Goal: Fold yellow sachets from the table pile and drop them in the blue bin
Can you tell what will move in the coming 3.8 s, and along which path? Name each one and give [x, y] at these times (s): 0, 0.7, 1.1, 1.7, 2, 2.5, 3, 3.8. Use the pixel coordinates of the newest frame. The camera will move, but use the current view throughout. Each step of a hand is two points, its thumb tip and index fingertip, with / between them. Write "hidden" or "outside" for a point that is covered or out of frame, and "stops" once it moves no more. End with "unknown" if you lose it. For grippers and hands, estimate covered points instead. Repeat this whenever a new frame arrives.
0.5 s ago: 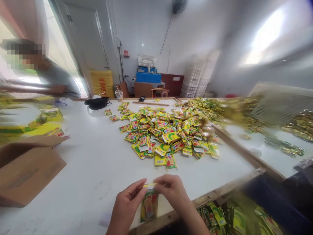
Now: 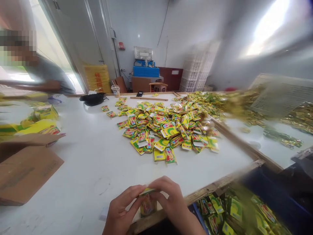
yellow sachet: [142, 140] [144, 146] [146, 157] [150, 189] [149, 194] [148, 202] stops
left hand: [142, 199]/[144, 184] [148, 151]/[145, 141] [142, 166]/[149, 152] [147, 190]/[142, 176] [145, 193]/[143, 179] [144, 190]/[147, 183] [146, 190]/[146, 178] [146, 197]/[151, 184]

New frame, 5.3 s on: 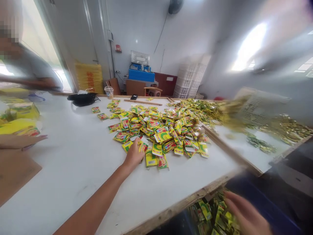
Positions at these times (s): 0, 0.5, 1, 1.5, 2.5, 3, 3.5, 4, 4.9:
yellow sachet: [142, 146] [136, 212] [137, 212] [137, 214] [139, 212] [137, 215] [227, 208] hidden hidden
yellow sachet: [157, 149] [157, 149] [157, 149] [157, 149] [157, 149] [157, 149] [158, 150] [142, 208] [143, 194]
left hand: [145, 154]/[141, 139] [134, 208]/[134, 194] [131, 199]/[132, 188] [135, 198]/[138, 191] [137, 202]/[142, 196] [133, 214]/[140, 202] [158, 156]/[158, 147] [138, 197]/[142, 201] unknown
right hand: [217, 200]/[216, 195] [142, 198]/[144, 190] [145, 194]/[142, 188] [143, 192]/[142, 191] [148, 195]/[146, 197] [145, 206]/[140, 205] [234, 205]/[233, 201] [153, 199]/[149, 194] [151, 195]/[150, 195]

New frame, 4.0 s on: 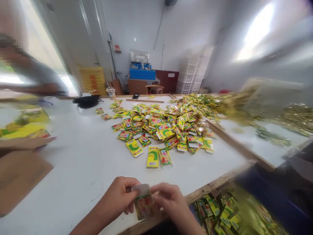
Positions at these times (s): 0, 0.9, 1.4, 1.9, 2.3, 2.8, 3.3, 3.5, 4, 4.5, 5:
yellow sachet: [144, 202] [146, 189] [153, 187] [153, 203] [149, 212] [241, 204] hidden hidden hidden hidden hidden
yellow sachet: [153, 157] [153, 157] [153, 157] [153, 157] [153, 157] [155, 155] [142, 200] [137, 205] [136, 210] stops
right hand: [154, 193]/[151, 189] [152, 190]/[153, 190] [148, 186]/[147, 176] [149, 185]/[148, 181] [150, 206]/[145, 200] [243, 201]/[240, 194] [157, 189]/[155, 178] [143, 193]/[142, 188] [145, 209]/[143, 202] [137, 189]/[134, 190] [135, 208]/[137, 197]

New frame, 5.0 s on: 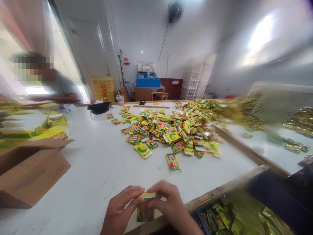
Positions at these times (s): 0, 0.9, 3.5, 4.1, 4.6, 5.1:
yellow sachet: [146, 207] [243, 206] hidden hidden hidden hidden
yellow sachet: [173, 162] [175, 163] [163, 200] hidden hidden hidden
yellow sachet: [143, 150] [143, 150] [143, 150] [141, 148] [153, 182] [151, 202]
left hand: [143, 199]/[146, 191] [167, 166]/[179, 162] [163, 208]/[162, 195] [149, 158]/[155, 152] [153, 178]/[157, 172] [149, 193]/[153, 182]
right hand: [147, 203]/[149, 194] [249, 203]/[247, 194] unknown

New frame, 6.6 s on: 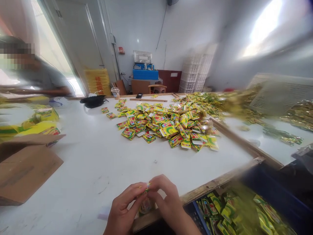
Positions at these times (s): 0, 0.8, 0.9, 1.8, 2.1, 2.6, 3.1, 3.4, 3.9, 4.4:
yellow sachet: hidden [165, 133] [166, 137] [159, 190] [158, 193] [154, 193] [152, 193] [152, 192] [154, 195] [157, 192]
left hand: [144, 196]/[149, 190] [168, 134]/[169, 131] [162, 142]/[166, 139] [159, 179]/[163, 177] [156, 185]/[159, 179] [149, 184]/[143, 179] [145, 194]/[142, 191] [147, 192]/[148, 192] [150, 183]/[153, 178] [153, 183]/[156, 176]

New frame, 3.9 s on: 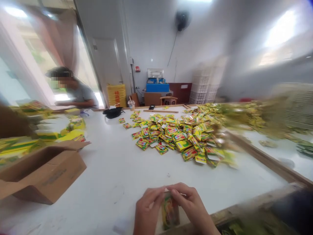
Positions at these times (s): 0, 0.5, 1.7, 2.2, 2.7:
yellow sachet: [189, 153] [189, 153] [190, 150] [177, 187] [165, 206]
left hand: [165, 196]/[168, 191] [168, 197]/[171, 190] [198, 152]/[197, 146] [174, 205]/[175, 192] [164, 202]/[157, 188]

